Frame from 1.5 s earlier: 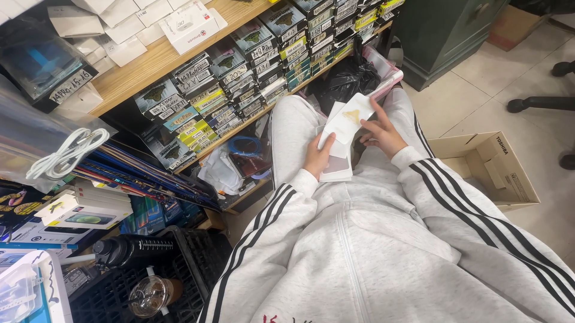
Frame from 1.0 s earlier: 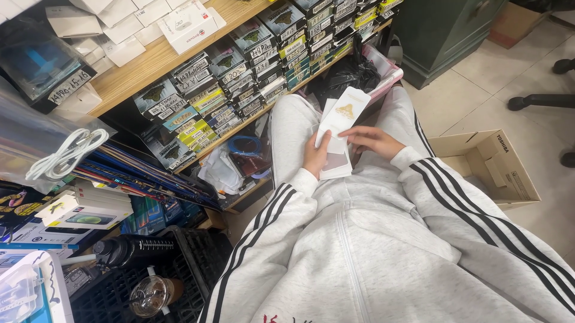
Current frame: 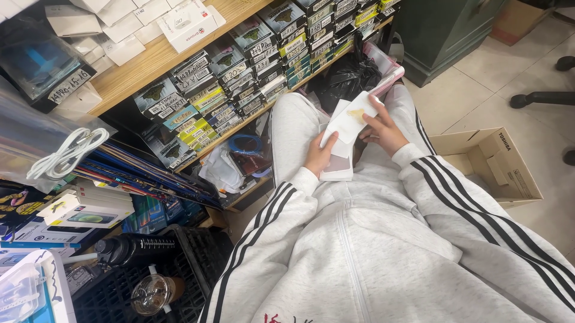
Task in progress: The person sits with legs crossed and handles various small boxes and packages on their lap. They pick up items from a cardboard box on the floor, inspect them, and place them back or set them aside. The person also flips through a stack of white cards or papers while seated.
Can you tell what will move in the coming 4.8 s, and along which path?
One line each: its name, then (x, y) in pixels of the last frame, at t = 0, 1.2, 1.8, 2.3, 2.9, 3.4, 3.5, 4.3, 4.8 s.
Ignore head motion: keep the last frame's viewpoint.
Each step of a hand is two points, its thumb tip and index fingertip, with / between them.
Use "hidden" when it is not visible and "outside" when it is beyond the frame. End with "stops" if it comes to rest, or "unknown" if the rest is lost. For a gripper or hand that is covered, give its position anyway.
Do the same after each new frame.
right hand: (364, 117)/(367, 98) (341, 146)/(333, 125) (345, 141)/(339, 118) (364, 116)/(372, 96) (347, 138)/(337, 129) (350, 135)/(345, 116) (345, 147)/(335, 130) (357, 124)/(365, 100) (357, 124)/(355, 106)

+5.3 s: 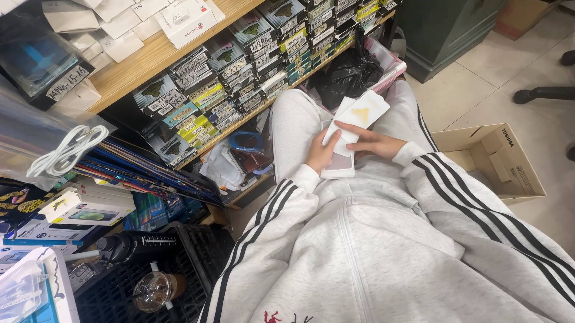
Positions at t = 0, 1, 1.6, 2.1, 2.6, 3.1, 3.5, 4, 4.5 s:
white screen protector with gold logo: (361, 116) (368, 109) (377, 100) (371, 100) (370, 106) (359, 122) hidden hidden hidden
white protective sleeve: (341, 130) (352, 126) (347, 148) (349, 148) (351, 148) (349, 150) (347, 149) (449, 103) (479, 186)
left hand: (343, 130)/(336, 125) (341, 124)/(339, 122) (345, 130)/(344, 130) (347, 131)/(346, 133) (349, 132)/(347, 135) (349, 132)/(349, 134) (345, 129)/(345, 131) (338, 131)/(348, 133) (338, 130)/(349, 135)
right hand: (344, 144)/(335, 119) (367, 109)/(367, 109) (385, 101)/(384, 98) (383, 98)/(378, 94) (380, 101)/(375, 98) (364, 119)/(369, 96) (356, 126)/(352, 122) (476, 109)/(487, 94) (490, 194)/(484, 186)

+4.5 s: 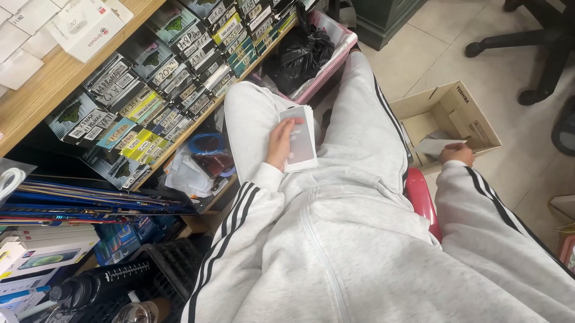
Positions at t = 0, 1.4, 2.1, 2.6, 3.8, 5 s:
stack of sleeved screen protectors: (298, 138) (297, 138) (297, 145) (297, 146) stops
screen protector with black and red cartoon print: hidden hidden (307, 126) (309, 133) (332, 80) (305, 96)
white protective sleeve: (297, 135) (296, 136) (306, 127) (308, 133) (301, 129) (294, 131)
left hand: (290, 120)/(303, 123) (293, 128)/(299, 118) (298, 121)/(295, 115) (305, 123)/(305, 122) (299, 120)/(296, 117) (291, 119)/(294, 116)
right hand: (451, 153)/(445, 146) (361, 96)/(361, 85) (319, 96)/(316, 92) (315, 101)/(313, 105) (347, 73)/(343, 77) (294, 126)/(284, 117)

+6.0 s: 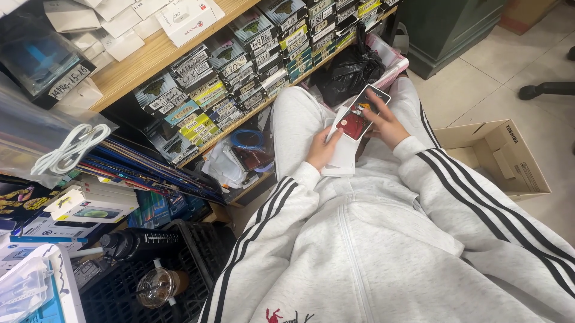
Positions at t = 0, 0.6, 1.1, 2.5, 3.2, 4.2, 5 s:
screen protector with black and red cartoon print: (363, 112) (358, 108) (352, 106) (350, 103) (360, 109) stops
left hand: (345, 128)/(347, 128) (342, 126)/(343, 126) (336, 124)/(338, 123) (334, 124)/(336, 122) (341, 127)/(343, 126) (344, 127)/(345, 130) (342, 127)/(344, 125)
right hand: (363, 111)/(365, 91) (352, 122)/(344, 112) (349, 129)/(341, 114) (354, 126)/(345, 126) (346, 136)/(338, 116) (352, 126)/(346, 109) (355, 122)/(348, 109)

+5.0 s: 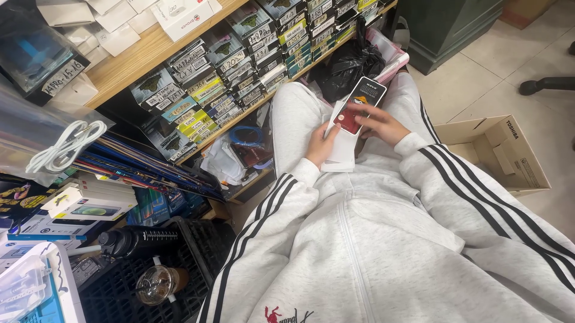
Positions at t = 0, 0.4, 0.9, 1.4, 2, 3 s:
right hand: (355, 118)/(348, 104) (357, 116)/(356, 96) (355, 119)/(347, 114) (362, 111)/(369, 89) (356, 120)/(348, 120) (357, 115)/(354, 97)

